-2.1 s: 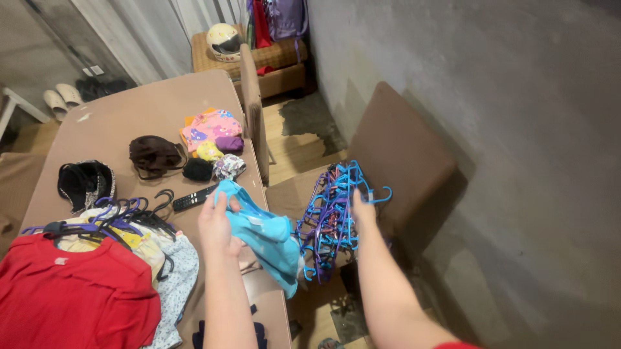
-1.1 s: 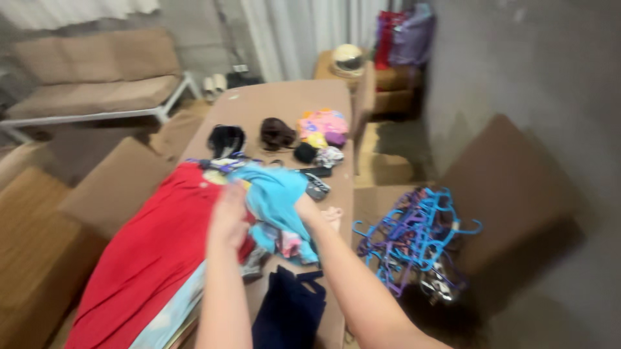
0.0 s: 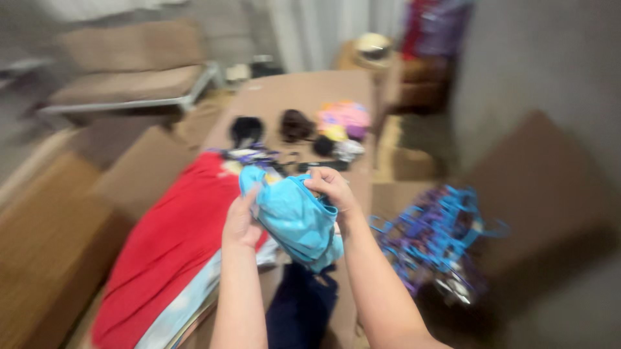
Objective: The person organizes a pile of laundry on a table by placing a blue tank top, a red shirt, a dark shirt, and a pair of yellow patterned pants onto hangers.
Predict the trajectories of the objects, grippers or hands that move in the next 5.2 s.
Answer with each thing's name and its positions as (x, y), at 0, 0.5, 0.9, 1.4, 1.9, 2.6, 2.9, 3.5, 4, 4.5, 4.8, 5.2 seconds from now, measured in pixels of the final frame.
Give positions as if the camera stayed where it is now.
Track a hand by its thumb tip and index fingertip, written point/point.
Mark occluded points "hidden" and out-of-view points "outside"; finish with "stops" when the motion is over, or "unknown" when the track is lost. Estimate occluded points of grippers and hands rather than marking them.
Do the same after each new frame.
turquoise tank top: (294, 216) (405, 227) (401, 223) (391, 212) (386, 195) outside hidden hidden hidden hidden hidden hidden
dark blue plastic hanger: hidden hidden hidden (401, 234) (410, 193) outside hidden hidden hidden hidden hidden hidden
left hand: (247, 184)/(260, 180) (400, 188)/(401, 193) (391, 190)/(391, 192) (380, 192)/(379, 193) (368, 165)/(366, 155) unknown
right hand: (308, 181)/(318, 188) (421, 233)/(423, 232) (430, 238)/(420, 237) (407, 246)/(406, 247) (428, 216)/(429, 211) outside outside unknown

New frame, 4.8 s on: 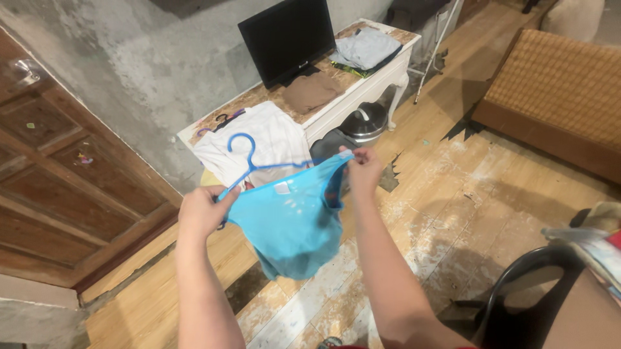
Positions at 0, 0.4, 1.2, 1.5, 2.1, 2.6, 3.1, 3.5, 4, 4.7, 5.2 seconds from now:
turquoise tank top: (289, 219) (295, 224) (265, 172) (249, 152) hidden hidden hidden hidden hidden hidden hidden
dark blue plastic hanger: (257, 174) (275, 172) (248, 122) (206, 91) hidden hidden hidden hidden hidden hidden hidden
red shirt on black hanger: outside outside outside outside outside outside outside outside outside outside (574, 157)
left hand: (238, 188)/(233, 199) (258, 185)/(252, 191) (228, 131)/(227, 139) (208, 95)/(183, 81) (393, 145)/(395, 135) outside outside outside outside outside outside
right hand: (342, 150)/(351, 153) (314, 158)/(310, 152) (298, 94)/(299, 98) (306, 104)/(307, 109) (424, 158)/(426, 162) outside outside outside outside outside outside

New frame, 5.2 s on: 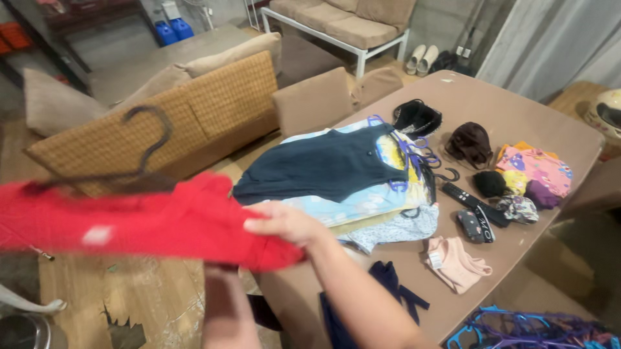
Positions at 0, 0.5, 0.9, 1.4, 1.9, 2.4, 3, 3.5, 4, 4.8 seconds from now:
red shirt on black hanger: (155, 223) (125, 252) (114, 305) (121, 344) (99, 338) outside outside outside outside hidden
black plastic chair: (264, 315) (264, 315) (264, 315) (264, 315) (279, 343) outside outside outside stops
left hand: (206, 206)/(212, 197) (30, 283)/(52, 248) outside/(79, 342) (217, 335)/(205, 338) (244, 331)/(236, 331) outside outside outside outside (225, 249)/(226, 244)
right hand: (250, 224)/(236, 218) (210, 224)/(196, 219) (163, 276)/(153, 278) (161, 299)/(151, 297) (166, 278)/(162, 271) (83, 303)/(83, 295) outside outside outside (252, 232)/(253, 230)

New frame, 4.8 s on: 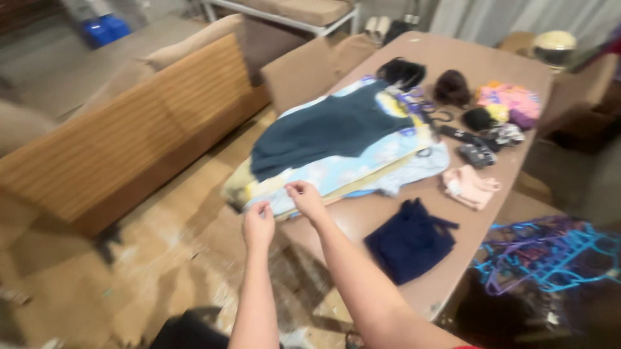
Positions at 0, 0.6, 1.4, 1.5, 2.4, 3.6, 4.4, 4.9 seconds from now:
dark teal sleeveless top on purple hanger: (325, 131) (325, 131) (321, 136) (322, 136) (318, 136) (195, 226) outside outside
left hand: (268, 206)/(267, 202) (321, 159)/(321, 157) (347, 143)/(347, 144) (352, 145)/(350, 143) (322, 154)/(321, 147) (227, 296)/(219, 284) outside outside
right hand: (288, 188)/(287, 187) (353, 154)/(352, 158) (399, 129)/(415, 128) (396, 127)/(410, 127) (387, 141)/(400, 140) (148, 188)/(151, 184) outside outside

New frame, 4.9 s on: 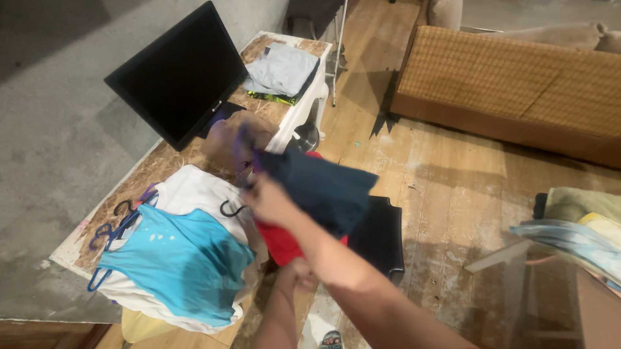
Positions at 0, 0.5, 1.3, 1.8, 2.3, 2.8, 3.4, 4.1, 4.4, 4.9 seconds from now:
dark teal sleeveless top on purple hanger: (310, 189) (290, 191) stops
light blue patterned pants: (572, 242) (572, 242) (572, 242) (572, 242) (572, 242) outside outside (613, 185) (533, 207) (528, 233)
left hand: (325, 262)/(321, 250) (358, 260)/(363, 249) (574, 314)/(574, 311) outside outside outside outside (511, 159)/(518, 150) (472, 187)/(456, 193) (489, 181)/(480, 167)
right hand: (244, 196)/(252, 184) (317, 231)/(319, 223) (620, 290)/(618, 291) outside outside outside outside outside outside outside

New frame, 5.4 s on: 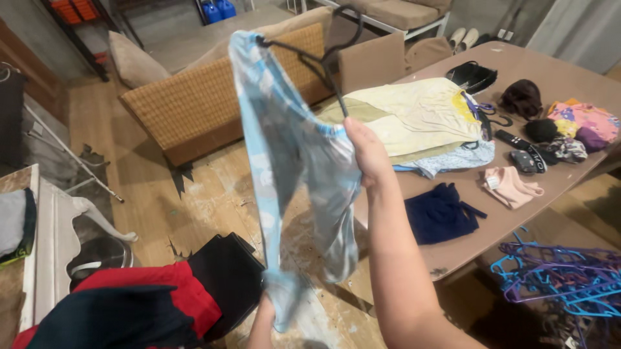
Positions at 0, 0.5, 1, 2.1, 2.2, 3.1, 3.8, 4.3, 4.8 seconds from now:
light blue patterned pants: (296, 160) (338, 230) (414, 261) (431, 254) (429, 262) (464, 278) (434, 266) (447, 280) (467, 288)
black plastic hanger: (315, 63) (340, 177) (466, 209) (570, 190) (605, 173) outside outside (613, 246) outside
left hand: (313, 305)/(310, 294) (312, 181)/(269, 169) (370, 210)/(364, 201) (466, 251)/(467, 244) (477, 266)/(477, 260) (529, 244)/(532, 239) (498, 242)/(492, 247) (506, 248)/(501, 253) (510, 246)/(509, 251)
right hand: (348, 120)/(336, 126) (389, 198)/(388, 207) (471, 217)/(476, 215) (575, 200)/(567, 197) (598, 198)/(589, 195) outside outside outside/(609, 265) (531, 254)/(515, 249)

